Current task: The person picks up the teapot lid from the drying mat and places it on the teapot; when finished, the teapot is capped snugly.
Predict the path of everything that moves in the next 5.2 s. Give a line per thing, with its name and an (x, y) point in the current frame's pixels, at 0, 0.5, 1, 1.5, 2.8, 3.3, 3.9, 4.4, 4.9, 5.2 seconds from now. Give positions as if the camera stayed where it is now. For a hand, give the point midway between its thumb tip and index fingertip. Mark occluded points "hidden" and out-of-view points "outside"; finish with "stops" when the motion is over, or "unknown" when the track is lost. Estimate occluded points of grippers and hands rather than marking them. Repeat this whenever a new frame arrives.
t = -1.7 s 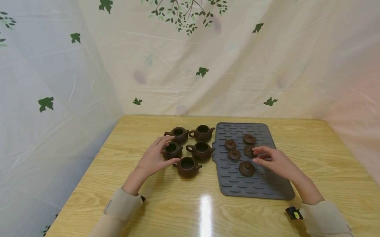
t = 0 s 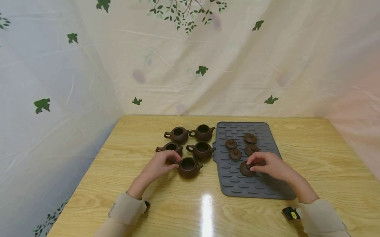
brown clay teapot lid: (248, 169) (246, 169) (242, 167) (237, 166) (202, 161) (191, 160) (189, 163) stops
left hand: (181, 164) (181, 164) (181, 164) (182, 163) (182, 163) (182, 162) (182, 162) (173, 151) (165, 148) (165, 148)
right hand: (249, 167) (247, 166) (244, 165) (237, 163) (202, 159) (191, 157) (189, 160) (191, 159) (209, 152) (221, 149)

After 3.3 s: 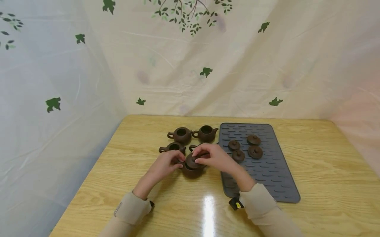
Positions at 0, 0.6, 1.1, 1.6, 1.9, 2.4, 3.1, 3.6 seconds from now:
left hand: (185, 163) (185, 163) (176, 152) (169, 148) stops
right hand: (194, 158) (192, 161) (194, 160) (213, 154) (224, 151) (235, 149) (241, 148) (243, 148)

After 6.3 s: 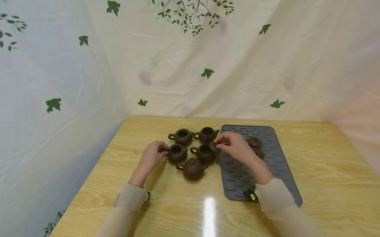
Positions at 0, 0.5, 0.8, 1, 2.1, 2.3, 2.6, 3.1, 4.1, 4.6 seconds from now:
small brown clay teapot lid: (215, 147) (194, 144) (185, 144) (180, 145) (174, 149) (173, 148) (174, 148) (174, 148) hidden hidden
left hand: (169, 150) (169, 150) (169, 151) (168, 150) (168, 150) (168, 149) (168, 149) (167, 149) (182, 145) (192, 144)
right hand: (216, 144) (195, 142) (184, 142) (179, 144) (175, 146) (175, 147) (175, 146) (175, 147) (195, 146) (214, 146)

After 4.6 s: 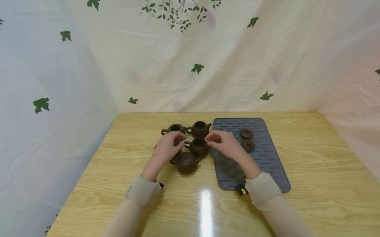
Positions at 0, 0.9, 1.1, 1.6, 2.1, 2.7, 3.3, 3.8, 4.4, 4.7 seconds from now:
brown clay teapot lid: (248, 145) (248, 145) (248, 145) (247, 146) (247, 145) (238, 143) (225, 142) (210, 142) (200, 144) (200, 145)
left hand: (186, 141) (193, 143) stops
right hand: (207, 141) (240, 137) (245, 138) (248, 143) (248, 143) (239, 141) (226, 139) (212, 139) (202, 143) (201, 143)

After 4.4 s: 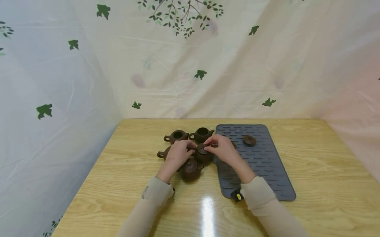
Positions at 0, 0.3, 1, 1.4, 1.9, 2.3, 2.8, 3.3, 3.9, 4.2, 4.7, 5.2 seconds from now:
small brown clay teapot lid: (233, 145) (233, 145) (233, 145) (233, 145) (230, 145) (230, 145) (228, 141) (219, 134) (191, 130) (182, 131) (179, 135) (182, 136)
left hand: (196, 149) (196, 149) (184, 138) (175, 133) (171, 133) (171, 136) (174, 135) (175, 136) (175, 137) (175, 137) (175, 137) (178, 132)
right hand: (205, 147) (204, 147) (221, 137) (230, 138) (231, 141) (231, 143) (229, 139) (219, 133) (191, 128) (182, 130) (179, 133) (189, 127)

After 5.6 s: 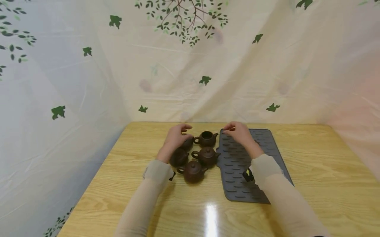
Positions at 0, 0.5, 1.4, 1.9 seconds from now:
brown clay teapot lid: (253, 144) (253, 144) (251, 142) (242, 138)
left hand: (193, 131) (200, 136) stops
right hand: (224, 130) (248, 135) (253, 140) (244, 135)

